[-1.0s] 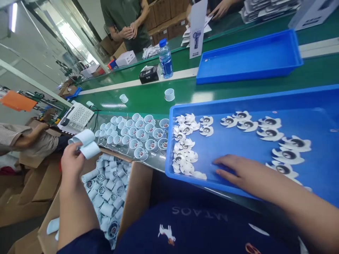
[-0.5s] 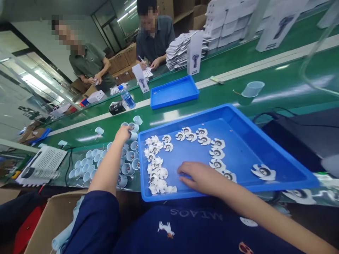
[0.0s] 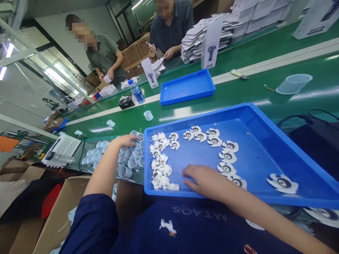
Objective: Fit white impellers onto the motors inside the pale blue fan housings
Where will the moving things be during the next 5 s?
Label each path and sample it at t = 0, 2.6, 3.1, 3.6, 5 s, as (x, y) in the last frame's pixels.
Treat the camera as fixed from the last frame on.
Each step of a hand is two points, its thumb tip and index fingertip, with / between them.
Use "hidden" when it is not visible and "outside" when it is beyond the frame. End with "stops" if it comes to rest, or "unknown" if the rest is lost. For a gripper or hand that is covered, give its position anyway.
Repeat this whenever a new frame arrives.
pale blue fan housing: hidden (106, 186) (105, 152) (98, 167) hidden
left hand: (137, 145)/(139, 141) (104, 190)/(106, 179) (106, 152)/(104, 147) (94, 171)/(98, 161) (117, 234)/(115, 231)

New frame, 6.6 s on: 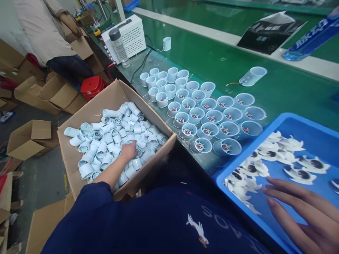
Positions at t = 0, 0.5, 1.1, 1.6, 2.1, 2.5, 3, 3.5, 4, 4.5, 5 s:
pair of pale blue fan housings: hidden hidden hidden hidden (140, 147) (139, 145) (134, 147) (136, 148) (137, 150) (141, 149) (135, 133)
left hand: (138, 150)/(135, 145) (128, 143)/(126, 141) (126, 139)/(127, 135) (134, 146)/(142, 140) (143, 145)/(143, 141) (142, 144)/(140, 142) (140, 144)/(138, 143) unknown
right hand: (268, 200)/(260, 193) (265, 201)/(255, 192) (259, 201)/(251, 192) (256, 200)/(247, 190) (255, 202)/(244, 192) (252, 203)/(243, 191) (258, 205)/(243, 193) (257, 203)/(243, 194) (253, 202)/(242, 194) (251, 200)/(241, 194) (253, 198)/(238, 190)

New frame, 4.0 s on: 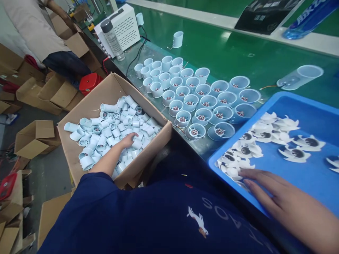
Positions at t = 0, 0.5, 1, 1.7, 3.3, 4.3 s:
blue plastic tray of impellers: (297, 161) (297, 161) (297, 161) (297, 161) (297, 161) outside
pair of pale blue fan housings: (136, 143) (140, 141) (133, 125) (179, 76) hidden hidden
left hand: (139, 140)/(138, 137) (140, 139)/(143, 136) (132, 126)/(134, 122) (178, 74)/(179, 65) outside (237, 136)/(229, 119)
right hand: (244, 180)/(236, 176) (243, 180)/(236, 176) (245, 177)/(233, 172) (249, 176)/(233, 172) outside unknown

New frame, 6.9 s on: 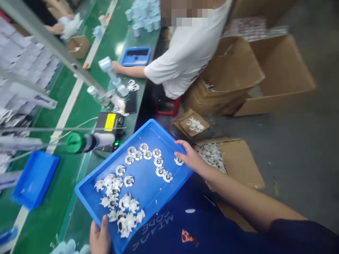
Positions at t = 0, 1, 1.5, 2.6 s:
blue plastic tray of impellers: (137, 182) (222, 129) (243, 119) (317, 166)
right hand: (175, 153)/(175, 144) (260, 149)/(268, 148) (265, 155)/(286, 158) outside

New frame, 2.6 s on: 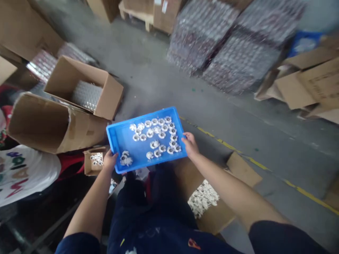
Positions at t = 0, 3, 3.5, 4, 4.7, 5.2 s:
blue plastic tray of impellers: (147, 140) (144, 121) stops
handful of white impellers: hidden (153, 143) (138, 117) stops
right hand: (182, 134)/(182, 133) (144, 145)/(147, 133) (157, 143)/(157, 141) (154, 148)/(159, 145) (154, 147)/(156, 145) (153, 147)/(155, 146)

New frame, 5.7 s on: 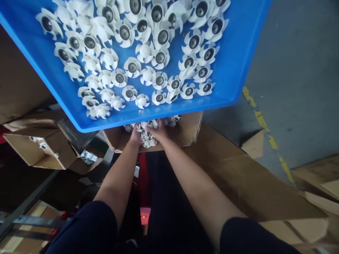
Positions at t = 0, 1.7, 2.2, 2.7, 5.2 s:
left hand: (140, 119)/(149, 122) (128, 112)/(131, 113) (136, 114)/(139, 117) (138, 114)/(144, 117) unknown

